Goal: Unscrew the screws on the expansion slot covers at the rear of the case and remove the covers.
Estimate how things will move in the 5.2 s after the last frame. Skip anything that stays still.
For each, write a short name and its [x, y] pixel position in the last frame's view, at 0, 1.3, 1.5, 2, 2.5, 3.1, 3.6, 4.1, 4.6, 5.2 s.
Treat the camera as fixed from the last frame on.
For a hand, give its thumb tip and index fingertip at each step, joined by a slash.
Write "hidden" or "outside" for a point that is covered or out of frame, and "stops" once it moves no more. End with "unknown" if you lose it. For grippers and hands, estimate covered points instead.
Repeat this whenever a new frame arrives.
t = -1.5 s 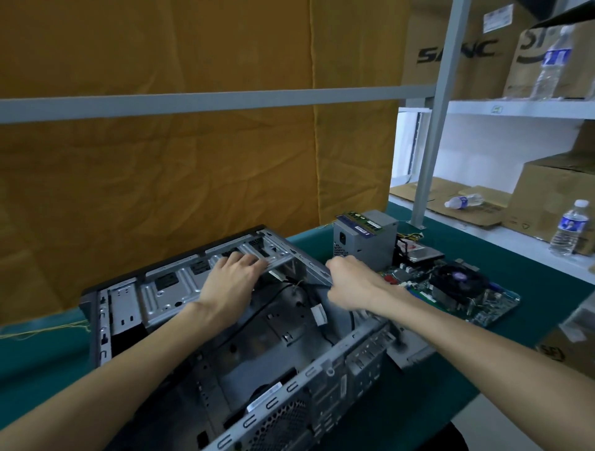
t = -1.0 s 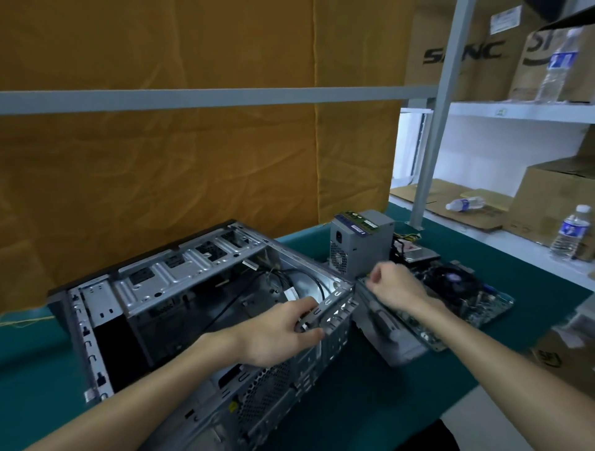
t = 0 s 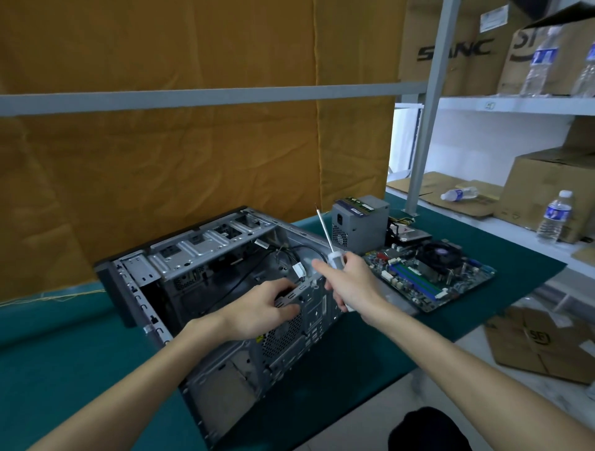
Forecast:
open computer case: [228, 298] [215, 303] [208, 300] stops
gray and white screwdriver: [335, 259] [294, 293] [289, 288] [331, 387] [324, 383] [326, 388] [325, 378] [325, 379] [326, 374] [328, 366]
left hand: [302, 304]/[305, 296] [274, 355]/[259, 335] [268, 346]/[260, 348] [266, 351]/[257, 346] [266, 350]/[257, 343] [264, 351]/[257, 345] [266, 348]/[258, 349] [264, 346]/[257, 344] [265, 349]/[259, 348] [264, 348]/[258, 349]
right hand: [315, 260]/[328, 267] [267, 286]/[293, 306] [265, 278]/[291, 303] [315, 387]/[334, 395] [309, 378]/[326, 383] [306, 365]/[311, 398] [322, 376]/[336, 373] [321, 379]/[334, 368] [324, 377]/[336, 366] [323, 368]/[336, 362]

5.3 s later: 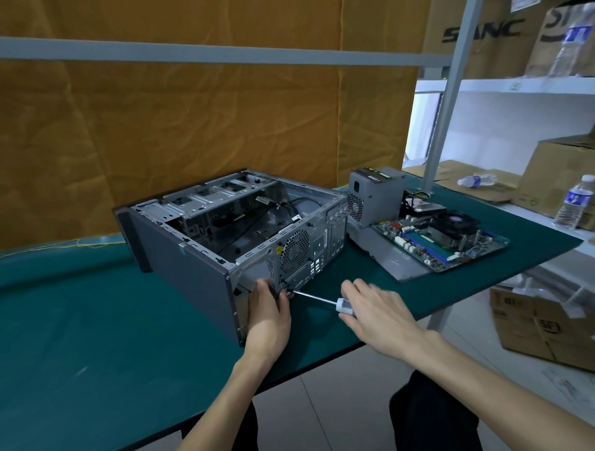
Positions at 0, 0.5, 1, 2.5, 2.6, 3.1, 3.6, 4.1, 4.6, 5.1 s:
gray and white screwdriver: [341, 305] [341, 301] [342, 303] [376, 292] [377, 284] [362, 260] [371, 270] stops
left hand: [282, 288]/[276, 289] [283, 287]/[277, 290] [283, 289]/[278, 296] [282, 285]/[276, 293] [282, 285]/[277, 293] [283, 285]/[277, 293] [277, 301]/[279, 287] [279, 301]/[280, 286] stops
right hand: [339, 307]/[347, 296] [341, 303]/[344, 292] [333, 308]/[344, 293] [368, 298]/[381, 299] [372, 286]/[390, 293] [351, 258]/[362, 253] [287, 289]/[288, 301] [288, 291]/[287, 299] [290, 295]/[290, 293] [284, 292]/[286, 295]

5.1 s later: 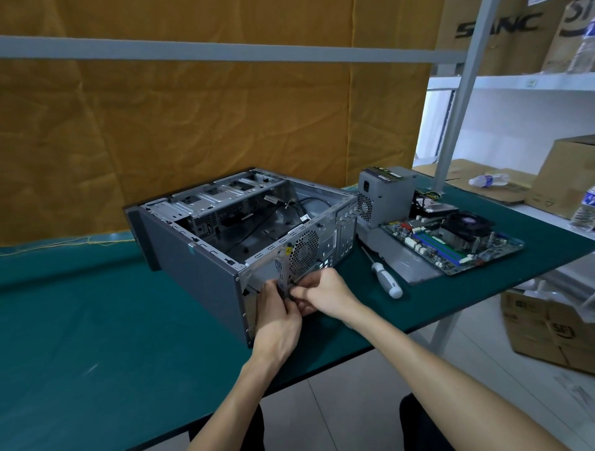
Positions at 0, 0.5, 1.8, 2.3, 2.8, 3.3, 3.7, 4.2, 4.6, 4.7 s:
gray and white screwdriver: [381, 272] [381, 272] [381, 272] [381, 272] [381, 272] [378, 267] [364, 296] [361, 301] stops
left hand: [288, 298]/[288, 287] [287, 299]/[287, 288] [289, 299]/[288, 288] [294, 283]/[282, 294] [296, 284]/[286, 292] [303, 285]/[295, 281] [307, 286]/[300, 276] stops
right hand: [293, 293]/[294, 296] [295, 293]/[294, 301] [301, 292]/[298, 291] [390, 248]/[390, 251] [385, 239]/[388, 239] [376, 272]/[384, 272] [361, 294]/[363, 302] [354, 304]/[357, 304] [351, 302]/[356, 306] [350, 303]/[353, 309]

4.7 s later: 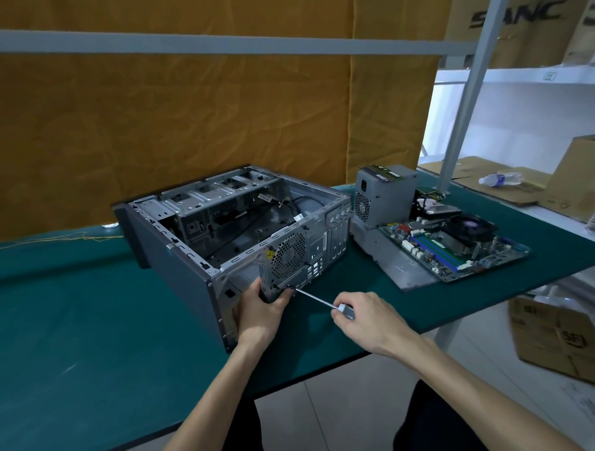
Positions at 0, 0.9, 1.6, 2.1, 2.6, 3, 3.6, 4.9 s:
left hand: [291, 287]/[283, 281] [289, 286]/[281, 284] [287, 284]/[274, 287] [287, 284]/[277, 284] [287, 284]/[275, 292] [288, 285]/[276, 290] [288, 288]/[280, 285] [286, 284]/[278, 285]
right hand: [335, 310]/[339, 317] [340, 321]/[352, 321] [334, 317]/[351, 315] [340, 312]/[350, 309] [342, 308]/[347, 297] [338, 312]/[346, 303] [336, 310]/[346, 298] [337, 306]/[350, 297]

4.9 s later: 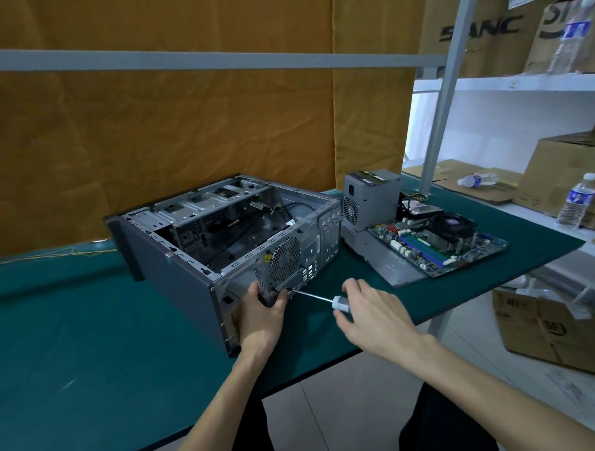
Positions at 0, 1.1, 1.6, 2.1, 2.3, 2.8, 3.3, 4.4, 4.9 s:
gray and white screwdriver: [339, 302] [339, 305] [391, 262] [387, 257] [396, 258] stops
left hand: [283, 286]/[275, 288] [284, 287]/[273, 289] [285, 287]/[275, 291] [286, 288]/[277, 281] [284, 297]/[273, 278] [281, 300]/[274, 282] [280, 300]/[271, 280] [283, 299]/[275, 286] [284, 297]/[278, 286]
right hand: [334, 304]/[346, 295] [338, 305]/[341, 288] [385, 267]/[397, 263] [381, 251]/[394, 242] [314, 271]/[324, 286] [289, 288]/[290, 301] [288, 287]/[286, 302] [382, 255]/[383, 259] [362, 247]/[361, 243]

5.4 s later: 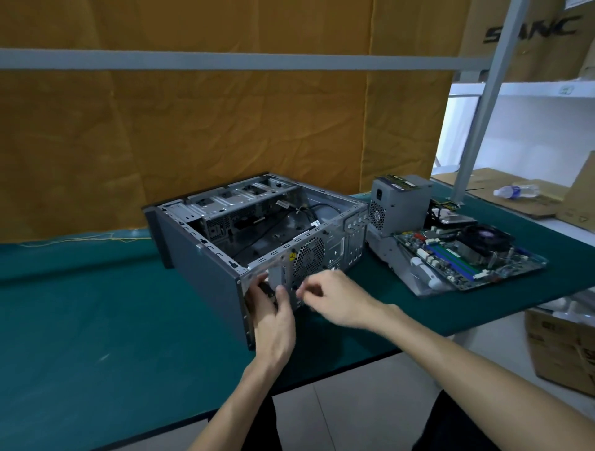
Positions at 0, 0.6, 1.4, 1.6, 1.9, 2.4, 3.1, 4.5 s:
open computer case: [255, 244] [257, 248] [256, 242] [256, 240] [258, 240] [284, 257] [308, 266] [317, 260]
black cable loop bracket: [269, 293] [304, 321] [402, 230] [402, 234] [405, 231] hidden hidden hidden
left hand: [276, 287]/[268, 277] [323, 330]/[288, 284] [355, 224]/[349, 224] [357, 223]/[352, 222] [350, 224]/[349, 225] [289, 206]/[284, 190] [287, 216]/[303, 199] [432, 276]/[396, 264]
right hand: [298, 291]/[302, 300] [294, 293]/[290, 310] [412, 242]/[412, 251] [412, 246]/[412, 252] [362, 184]/[363, 189] [364, 211]/[369, 219] [394, 231]/[400, 238] [420, 227]/[416, 227]

